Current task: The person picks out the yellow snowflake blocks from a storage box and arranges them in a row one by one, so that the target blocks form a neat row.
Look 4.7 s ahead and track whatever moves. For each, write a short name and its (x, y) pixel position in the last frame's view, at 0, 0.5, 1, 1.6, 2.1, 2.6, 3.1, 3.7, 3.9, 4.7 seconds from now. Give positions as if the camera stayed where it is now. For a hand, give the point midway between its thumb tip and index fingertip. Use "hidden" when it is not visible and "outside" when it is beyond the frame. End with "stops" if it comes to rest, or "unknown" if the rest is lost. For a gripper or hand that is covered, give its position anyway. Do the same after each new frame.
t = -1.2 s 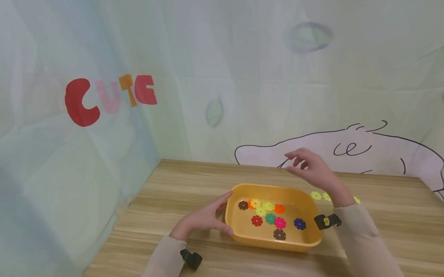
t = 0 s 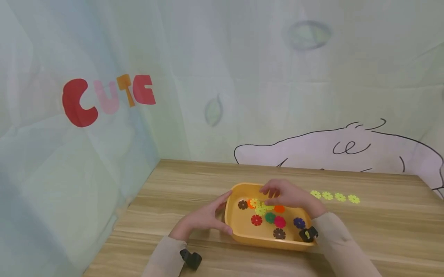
yellow snowflake block: (268, 207) (268, 207) (266, 207) (264, 206) (265, 205) (286, 178) (339, 173) (365, 191) (365, 193) (365, 201)
right hand: (253, 197) (256, 204) (257, 208) (254, 210) (255, 206) (274, 181) (325, 174) (352, 189) unknown

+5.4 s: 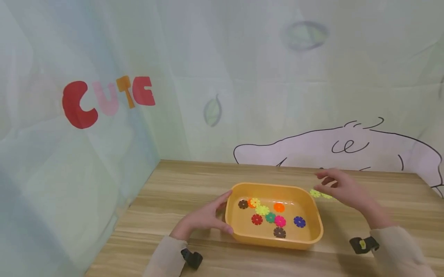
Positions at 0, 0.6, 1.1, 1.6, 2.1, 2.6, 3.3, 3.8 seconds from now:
yellow snowflake block: (264, 210) (264, 210) (264, 210) (263, 209) (263, 208) (264, 206) (277, 193) (334, 181)
right hand: (303, 180) (262, 193) (253, 203) (252, 207) (252, 209) (253, 207) (266, 193) (320, 180)

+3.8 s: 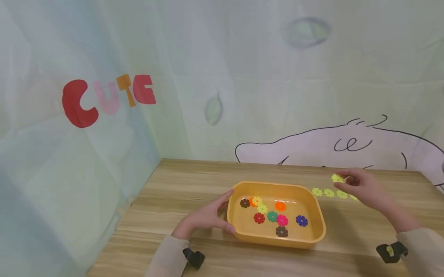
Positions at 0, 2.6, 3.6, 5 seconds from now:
yellow snowflake block: (337, 179) (382, 199) stops

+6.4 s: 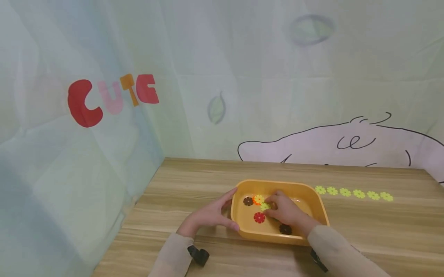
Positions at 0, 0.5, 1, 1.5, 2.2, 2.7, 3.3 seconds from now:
yellow snowflake block: (265, 207) (266, 206) (266, 207) (267, 206) (282, 190) (313, 183) (379, 173)
right hand: (255, 206) (256, 207) (255, 208) (256, 207) (271, 191) (303, 185) (365, 173)

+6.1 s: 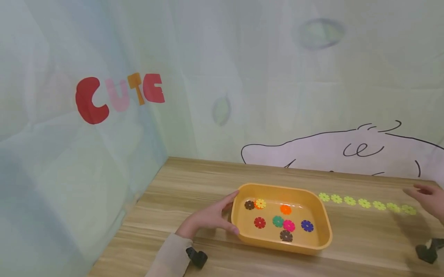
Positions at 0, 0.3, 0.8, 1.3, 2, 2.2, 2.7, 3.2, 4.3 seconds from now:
right hand: (399, 183) (380, 166) (334, 163) (285, 179) (254, 193) (252, 194) (251, 200) (252, 202) (248, 200)

